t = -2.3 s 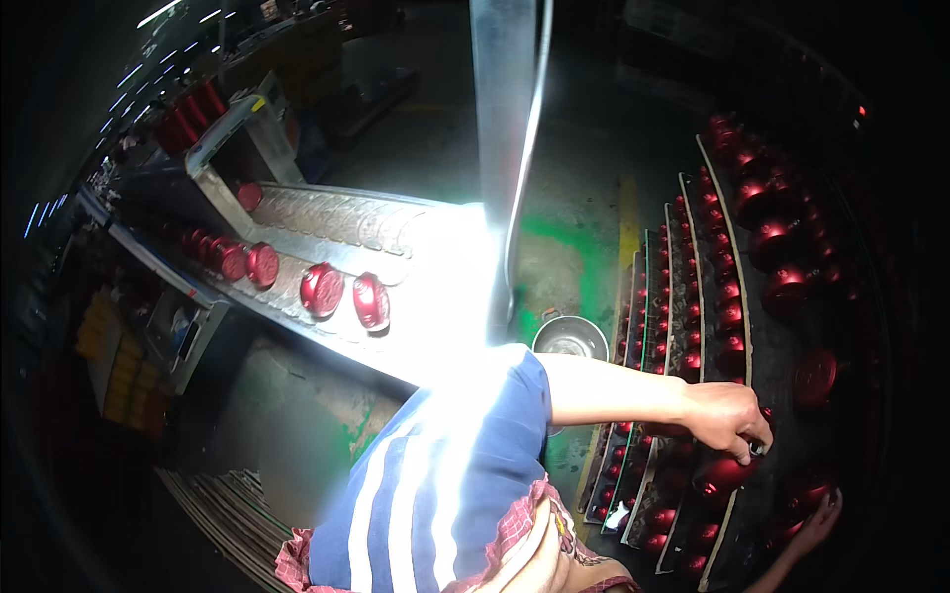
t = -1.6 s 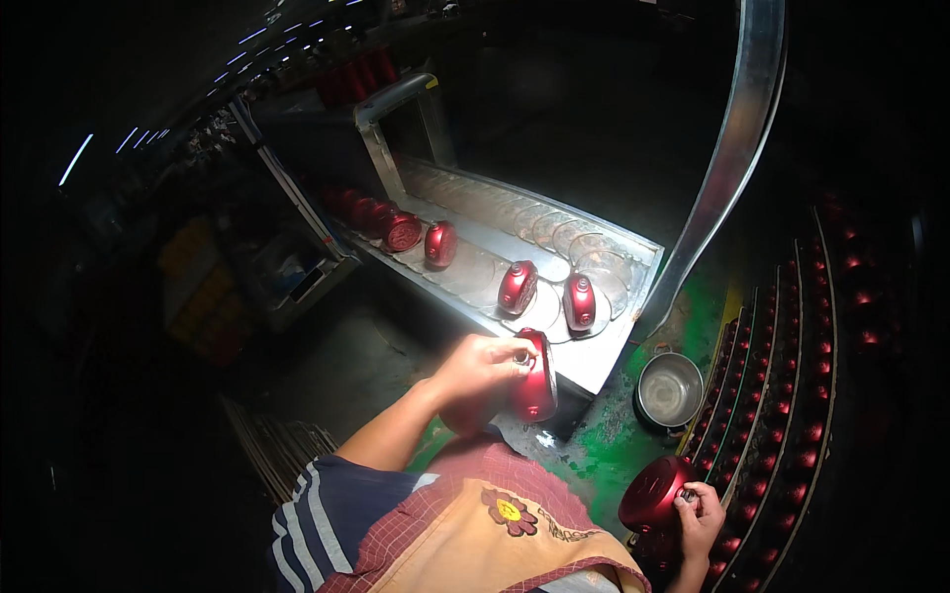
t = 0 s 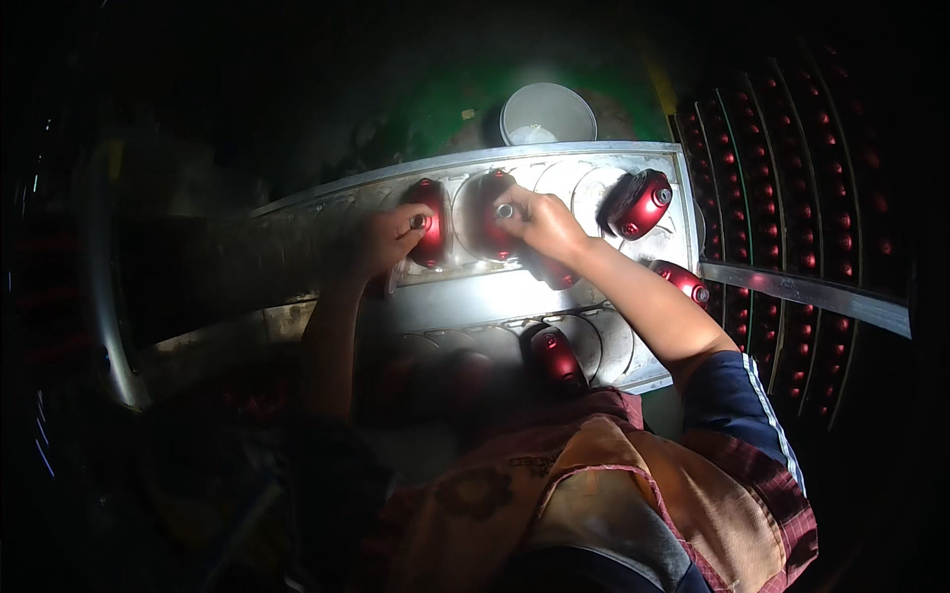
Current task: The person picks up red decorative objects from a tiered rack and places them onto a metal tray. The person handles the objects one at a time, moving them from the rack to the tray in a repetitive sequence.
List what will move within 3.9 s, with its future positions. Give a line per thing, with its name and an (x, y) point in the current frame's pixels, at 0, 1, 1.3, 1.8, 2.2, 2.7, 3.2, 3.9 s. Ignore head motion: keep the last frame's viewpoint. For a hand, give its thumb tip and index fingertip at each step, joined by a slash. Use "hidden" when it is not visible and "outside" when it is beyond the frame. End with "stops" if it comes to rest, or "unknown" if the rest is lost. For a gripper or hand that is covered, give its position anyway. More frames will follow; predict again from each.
round red bottle: (426, 222) (385, 502) hidden hidden hidden hidden hidden hidden
round red bottle: (500, 213) (454, 492) hidden hidden hidden hidden hidden hidden
round red bottle: hidden hidden hidden hidden (846, 418) (846, 418) (846, 408) (871, 270)
round red bottle: hidden hidden hidden hidden (843, 429) (843, 429) (798, 441) (849, 391)
left hand: (418, 229)/(427, 210) (594, 498)/(613, 484) (773, 427)/(773, 421) (854, 252)/(851, 254) (871, 228)/(867, 230) (859, 331)/(858, 336) (815, 418)/(823, 416) (859, 260)/(857, 231)
right hand: (504, 223)/(503, 200) (754, 445)/(766, 433) (800, 407)/(808, 397) (858, 292)/(860, 289) (861, 317)/(862, 320) (818, 399)/(811, 426) (782, 447)/(771, 471) (843, 400)/(843, 401)

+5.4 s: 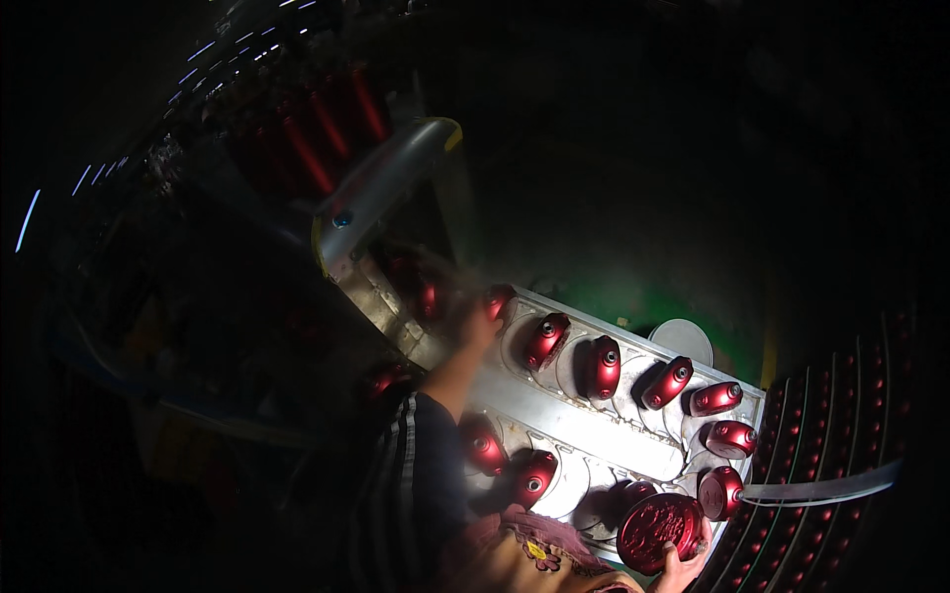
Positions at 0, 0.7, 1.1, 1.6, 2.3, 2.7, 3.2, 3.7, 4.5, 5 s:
round red bottle: (497, 304) (462, 252) (462, 252) hidden hidden hidden hidden hidden hidden hidden
round red bottle: (661, 534) (647, 477) (638, 457) (691, 449) (691, 475) (619, 412) (619, 412) (619, 412) hidden hidden
round red bottle: hidden (488, 397) (528, 416) (594, 438) (605, 464) (546, 399) (439, 362) (439, 362) hidden hidden
left hand: (500, 318)/(480, 289) (414, 349)/(416, 335) (525, 413)/(532, 395) (588, 432)/(603, 413) (605, 467)/(619, 455) (569, 425)/(581, 414) (752, 579)/(752, 578) (828, 461)/(827, 462) (826, 332)/(824, 331) (786, 243)/(784, 243)
right hand: (671, 531)/(707, 502) (640, 496)/(680, 460) (631, 467)/(664, 445) (677, 465)/(704, 443) (703, 475)/(711, 466) (672, 473)/(689, 459) (775, 587)/(781, 579) (840, 501)/(841, 496) (876, 358)/(874, 353) (841, 259)/(837, 259)

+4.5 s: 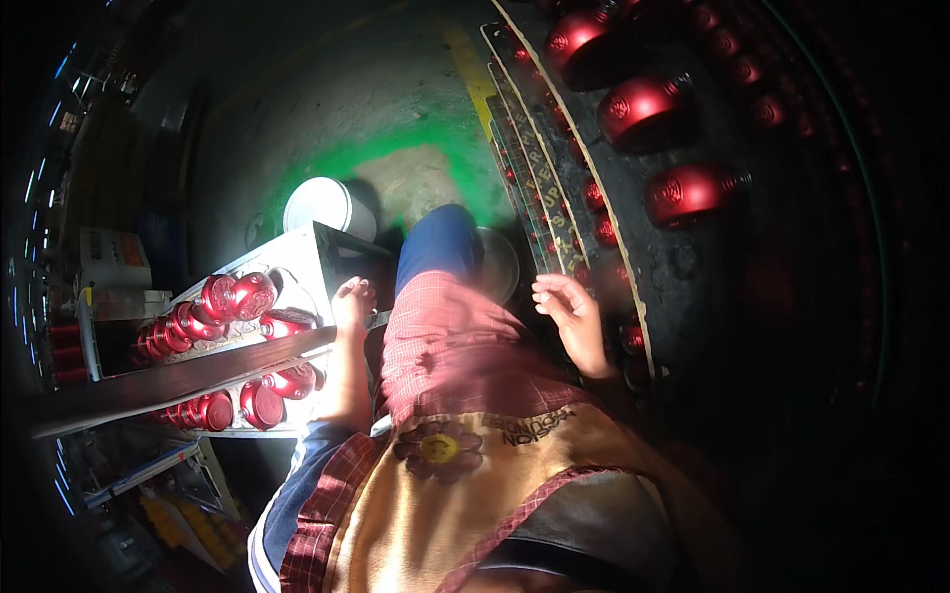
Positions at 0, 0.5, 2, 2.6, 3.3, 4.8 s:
left hand: (364, 281)/(361, 279) (380, 96)/(380, 98) unknown
right hand: (543, 295)/(539, 279) (426, 69)/(427, 71) unknown

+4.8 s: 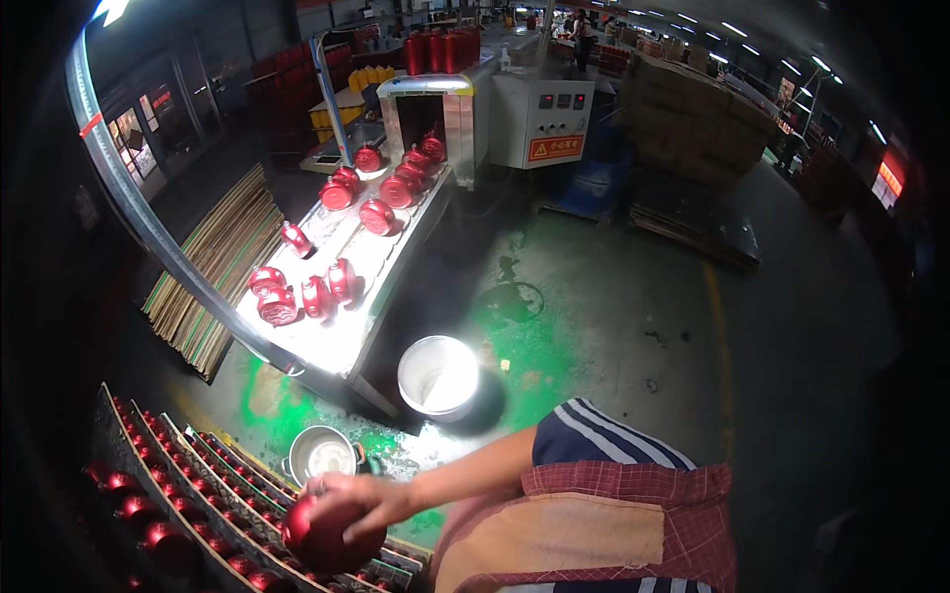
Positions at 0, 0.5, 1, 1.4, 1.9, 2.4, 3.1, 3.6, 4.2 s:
round red bottle: (330, 531) (410, 321) (413, 294) (411, 278) (427, 169) (403, 151) (377, 128) stops
round red bottle: hidden (328, 464) (391, 371) (378, 347) (389, 314) (411, 281) (347, 219) (379, 183) (379, 183)
round red bottle: hidden hidden hidden hidden (303, 246) (303, 246) (303, 246) (345, 235) (354, 237)
round red bottle: hidden hidden hidden hidden (363, 286) (363, 286) (369, 245) (375, 216) (397, 164)
left hand: (339, 590)/outside (388, 414)/(383, 412) (366, 362)/(387, 359) (388, 329)/(391, 321) (373, 344)/(378, 330) (400, 316)/(382, 344) (367, 251)/(346, 243) (356, 250)/(338, 241) (357, 252)/(348, 249)
right hand: (357, 561)/(314, 542) (425, 304)/(419, 281) (428, 284)/(407, 294) (432, 275)/(405, 293) (445, 178)/(441, 175) (405, 177)/(399, 163) (376, 228)/(365, 208) (380, 228)/(379, 205) (411, 212)/(409, 191)

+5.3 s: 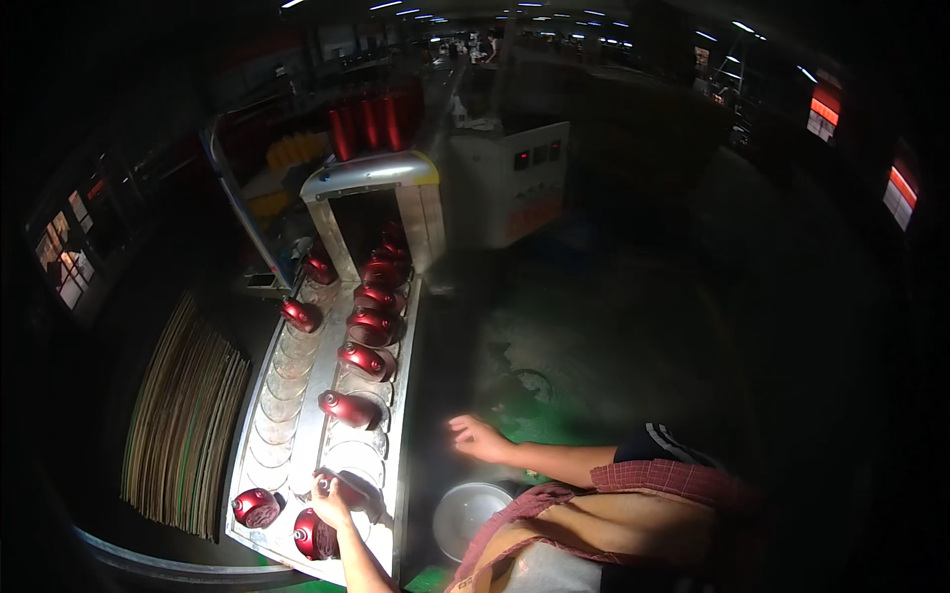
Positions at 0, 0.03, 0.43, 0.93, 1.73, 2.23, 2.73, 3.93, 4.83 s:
round red bottle: (343, 492) (344, 491) (358, 471) (358, 471) hidden hidden hidden hidden hidden
round red bottle: hidden hidden hidden hidden hidden hidden outside (456, 476) (348, 391)
round red bottle: hidden hidden hidden hidden hidden hidden hidden (404, 540) (383, 586)
left hand: (337, 486)/(322, 480) (336, 484)/(319, 478) (363, 504)/(358, 494) outside unknown
right hand: (462, 447)/(456, 423) (463, 451)/(457, 427) (509, 491)/(504, 469) (515, 587)/(497, 582) unknown

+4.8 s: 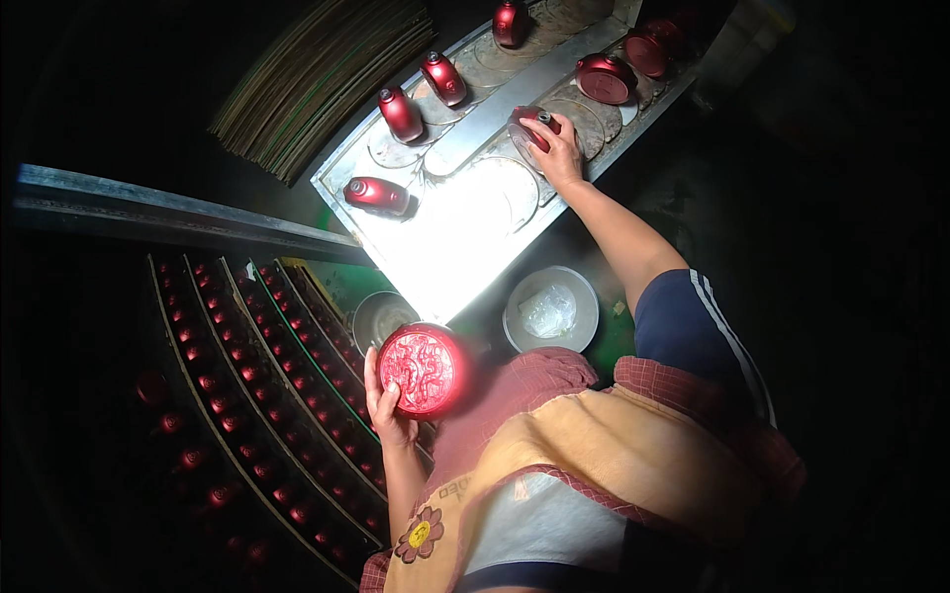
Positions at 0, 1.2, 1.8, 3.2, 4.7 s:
round red bottle: (534, 130) (597, 103) (597, 103) hidden hidden
round red bottle: (422, 371) (548, 146) (548, 146) hidden hidden
round red bottle: hidden hidden hidden (268, 532) (392, 405)
round red bottle: hidden hidden hidden (272, 569) (583, 347)
left hand: (393, 381)/(372, 344) (551, 227)/(550, 202) (453, 463)/(469, 456) (267, 567)/(253, 566) (357, 451)/(374, 416)
right hand: (532, 149)/(526, 122) (599, 324)/(610, 306) (469, 488)/(465, 476) (286, 567)/(271, 574) (593, 346)/(562, 338)

